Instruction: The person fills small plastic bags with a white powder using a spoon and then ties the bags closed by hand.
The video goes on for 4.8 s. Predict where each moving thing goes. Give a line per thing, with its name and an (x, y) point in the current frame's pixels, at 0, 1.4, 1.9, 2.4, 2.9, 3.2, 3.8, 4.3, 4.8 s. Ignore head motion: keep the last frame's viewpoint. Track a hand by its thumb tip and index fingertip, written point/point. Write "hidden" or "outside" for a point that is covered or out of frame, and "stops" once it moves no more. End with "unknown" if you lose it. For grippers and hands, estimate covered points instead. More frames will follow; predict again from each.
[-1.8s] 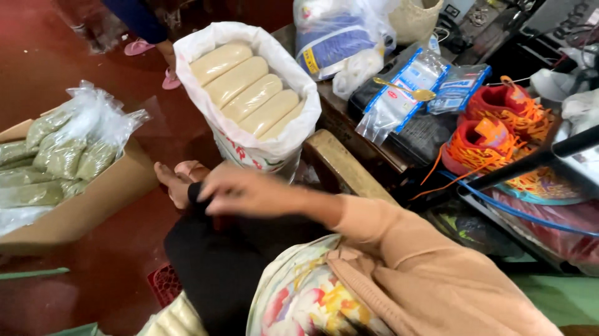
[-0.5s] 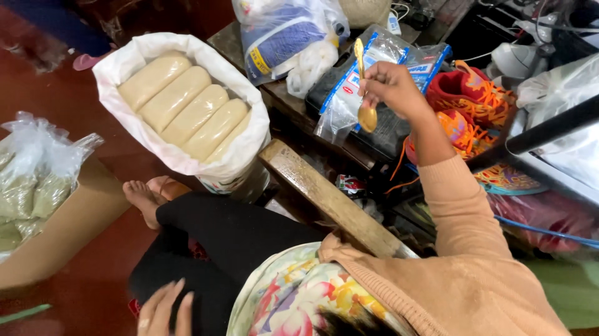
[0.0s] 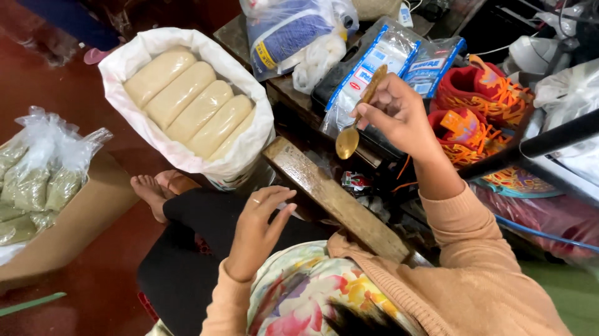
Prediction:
gold spoon: (362, 110) (389, 115) stops
blue and white pack of plastic bags: (363, 79) (371, 78) (372, 45) (331, 127) (310, 142) (301, 154) (305, 171) (374, 61) (368, 62)
blue and clear plastic wrapper: (432, 67) (432, 67) (432, 67) (432, 67) (432, 67) (432, 67) (432, 67) (432, 67) (446, 49)
left hand: (293, 205)/(294, 191) (290, 207)/(294, 199) (283, 157)/(288, 150) (318, 132)/(327, 105) (317, 166)/(311, 135) (302, 150)/(301, 139) (303, 143)/(309, 126) (229, 155)/(228, 150) (241, 178)/(246, 175)
right hand: (360, 109)/(369, 97) (353, 114)/(350, 108) (375, 7)/(377, 22) (328, 84)/(320, 91) (300, 124)/(302, 131) (314, 167)/(289, 115) (318, 156)/(317, 160) (402, 33)/outside (411, 68)/(423, 54)

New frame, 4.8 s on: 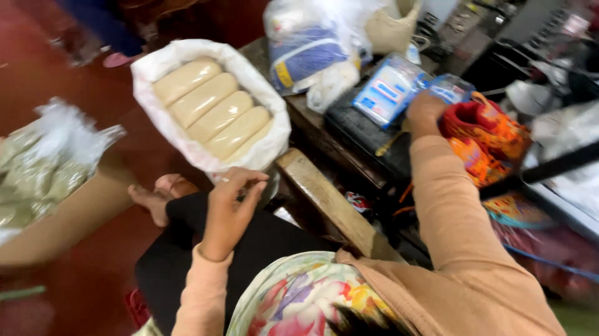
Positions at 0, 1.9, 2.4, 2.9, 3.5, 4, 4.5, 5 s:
gold spoon: (393, 140) (347, 163) (308, 159) (323, 148) (316, 182) (313, 181) (313, 180) (323, 179)
blue and clear plastic wrapper: (449, 90) (278, 172) (333, 124) (370, 101) (335, 167) (325, 154) (319, 155) (356, 123)
left hand: (261, 183)/(265, 180) (310, 186)/(303, 160) (296, 176)/(304, 166) (299, 184)/(304, 174) (303, 199)/(310, 195) (301, 198)/(308, 194) stops
right hand: (416, 104)/(427, 92) (386, 88)/(383, 92) (327, 139)/(336, 103) (352, 132)/(354, 116) (330, 182)/(318, 172) (326, 166)/(317, 163) (319, 170)/(309, 164) (355, 146)/(346, 134)

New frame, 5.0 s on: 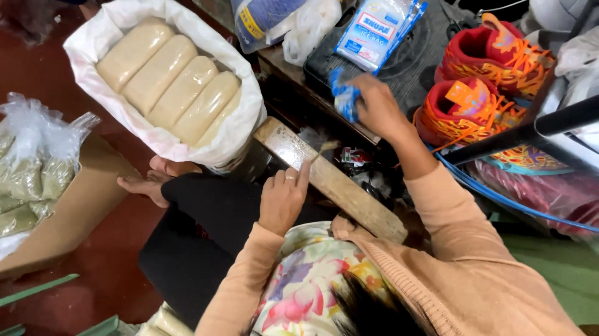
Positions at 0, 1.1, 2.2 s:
blue and clear plastic wrapper: (344, 95) (355, 136) (340, 138)
right hand: (354, 101)/(343, 88) (360, 129)/(356, 121) (341, 135)/(336, 128)

